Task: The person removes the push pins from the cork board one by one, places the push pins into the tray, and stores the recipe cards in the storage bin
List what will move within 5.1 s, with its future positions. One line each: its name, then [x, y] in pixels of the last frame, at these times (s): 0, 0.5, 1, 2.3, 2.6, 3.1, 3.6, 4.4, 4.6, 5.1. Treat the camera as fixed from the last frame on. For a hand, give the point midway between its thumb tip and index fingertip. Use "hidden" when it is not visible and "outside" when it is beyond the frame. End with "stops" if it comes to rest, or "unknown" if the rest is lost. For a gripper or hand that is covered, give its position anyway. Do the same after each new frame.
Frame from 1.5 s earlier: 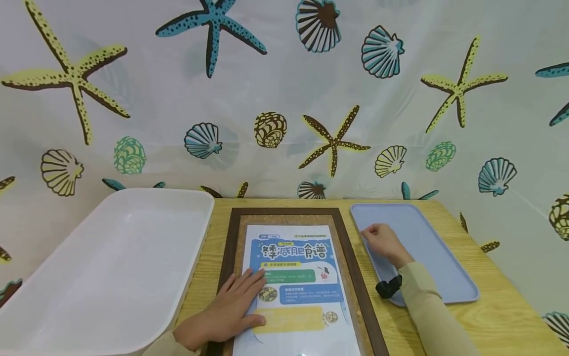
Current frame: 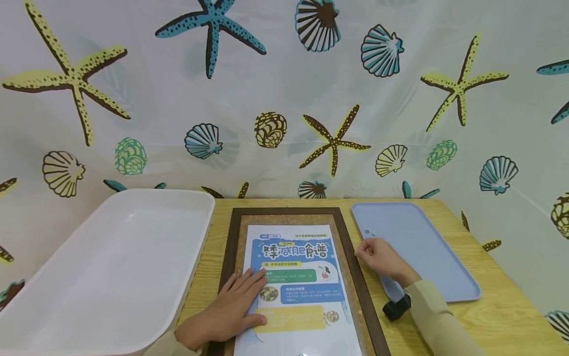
right hand: [336, 247] [334, 255] [327, 259] [310, 287] [310, 293] [304, 301] [298, 307] [291, 316] [287, 318] [281, 323]

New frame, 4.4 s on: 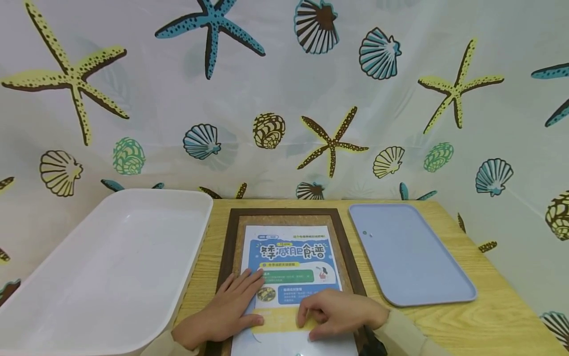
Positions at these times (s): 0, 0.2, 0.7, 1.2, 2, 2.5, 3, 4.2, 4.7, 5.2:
right hand: [288, 317] [285, 318] [279, 323] [277, 326] [272, 330] [268, 331] [265, 332] [283, 338] stops

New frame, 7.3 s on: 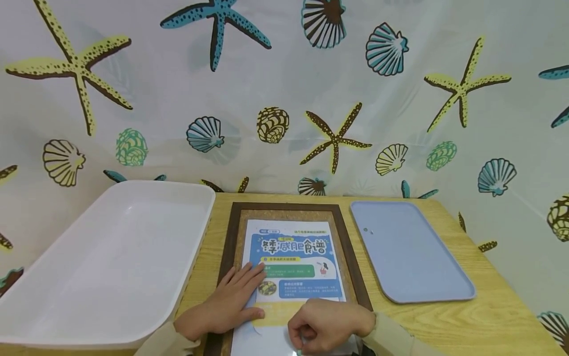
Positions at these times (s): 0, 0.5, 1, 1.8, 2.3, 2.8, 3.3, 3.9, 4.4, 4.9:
green push pin: [299, 352] [299, 351] [302, 355] [311, 321] [332, 287] [351, 254] [371, 238] [375, 234] stops
right hand: [285, 330] [286, 330] [288, 334] [297, 303] [313, 275] [332, 247] [349, 231] [353, 226] [352, 227] [344, 229]

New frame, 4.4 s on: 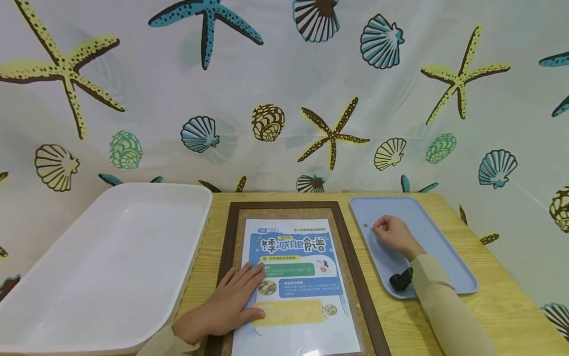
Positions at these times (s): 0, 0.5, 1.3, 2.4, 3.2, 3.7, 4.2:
right hand: [351, 224] [343, 226] [317, 237] [314, 238] [323, 238] [316, 244] [316, 241]

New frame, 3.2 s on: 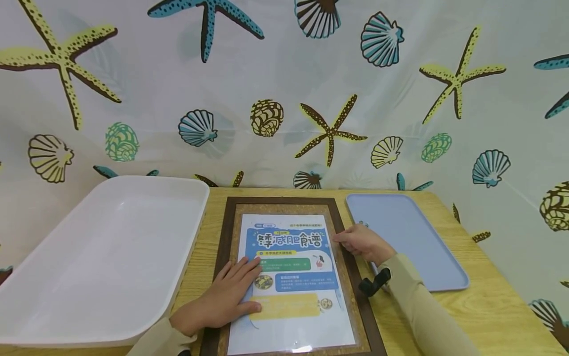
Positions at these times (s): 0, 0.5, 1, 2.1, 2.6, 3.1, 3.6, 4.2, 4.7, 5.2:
laminated recipe card: [287, 276] [287, 276] [287, 276] [287, 276] [287, 276] [292, 266] [290, 257] [294, 253] [283, 246] [252, 238]
right hand: [320, 234] [312, 240] [313, 238] [310, 248] [311, 253] [314, 247] [314, 241] [318, 239] [308, 233] [281, 225]

